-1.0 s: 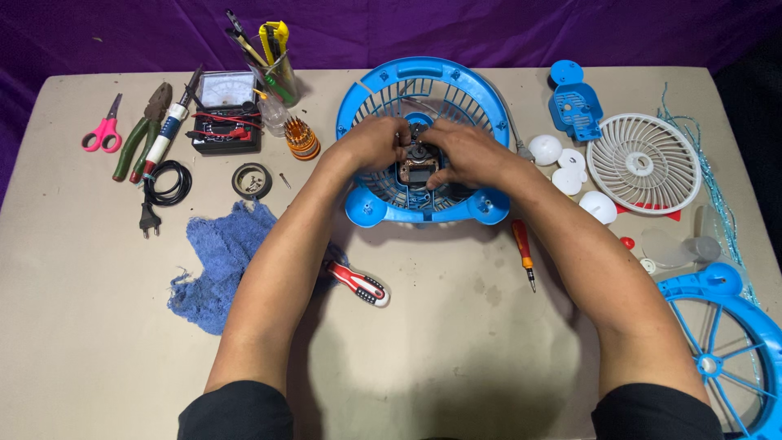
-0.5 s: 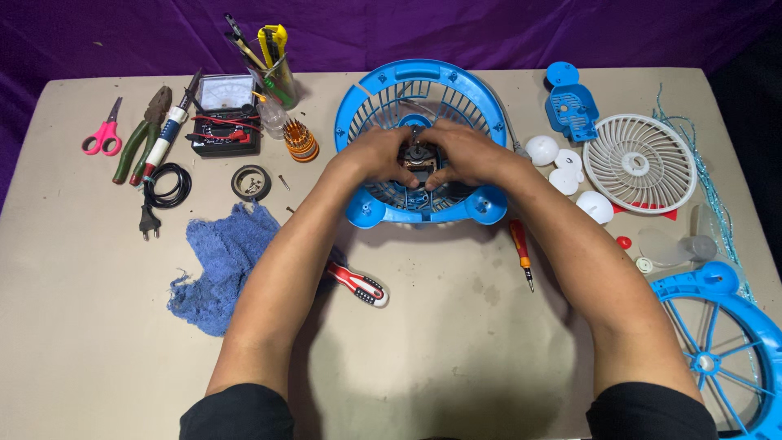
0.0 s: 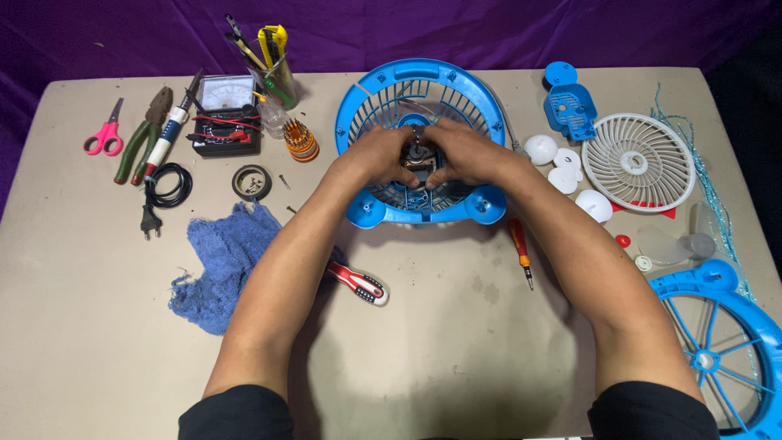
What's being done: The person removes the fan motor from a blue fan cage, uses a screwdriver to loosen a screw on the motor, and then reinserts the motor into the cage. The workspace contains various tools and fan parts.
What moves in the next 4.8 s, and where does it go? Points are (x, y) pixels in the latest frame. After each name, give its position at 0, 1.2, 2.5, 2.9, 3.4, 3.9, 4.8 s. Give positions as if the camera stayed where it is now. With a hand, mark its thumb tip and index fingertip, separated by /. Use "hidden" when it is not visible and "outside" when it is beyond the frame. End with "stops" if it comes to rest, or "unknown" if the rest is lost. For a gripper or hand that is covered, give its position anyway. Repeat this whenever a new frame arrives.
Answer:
left hand: (413, 188)/(414, 142) (412, 186)/(410, 154) (408, 192)/(403, 154) (406, 192)/(400, 155) (411, 186)/(404, 147) (413, 191)/(401, 153) (417, 188)/(408, 144)
right hand: (431, 191)/(422, 145) (440, 173)/(432, 145) (433, 173)/(418, 139) (430, 188)/(417, 144) (434, 182)/(419, 139) (424, 166)/(436, 170) (426, 161)/(431, 153)

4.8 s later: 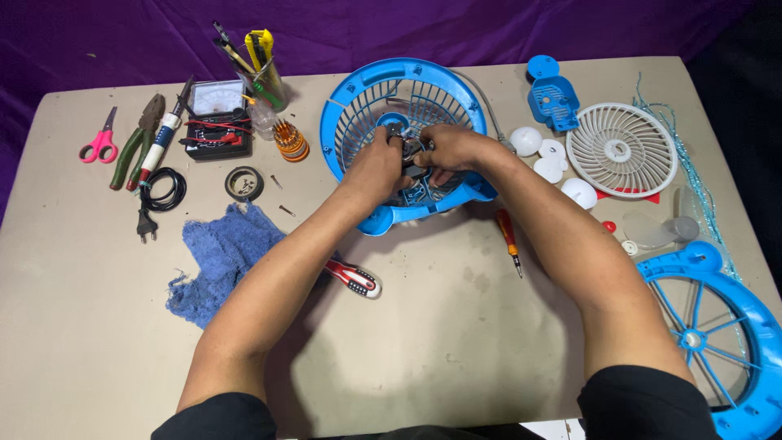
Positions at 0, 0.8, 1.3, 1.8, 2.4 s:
blue fan cage: (404, 144) (406, 174) (416, 182) (436, 184) (449, 187)
metal fan motor: (414, 158) (406, 182) (408, 190) (420, 187) (438, 184)
left hand: (409, 185)/(398, 142) (366, 129)/(362, 105) (367, 152)/(345, 137) (369, 156)/(351, 182) (381, 162)/(395, 162)
right hand: (417, 158)/(421, 151) (419, 168)/(386, 168) (402, 171)/(405, 141) (413, 206)/(408, 164) (434, 206)/(422, 164)

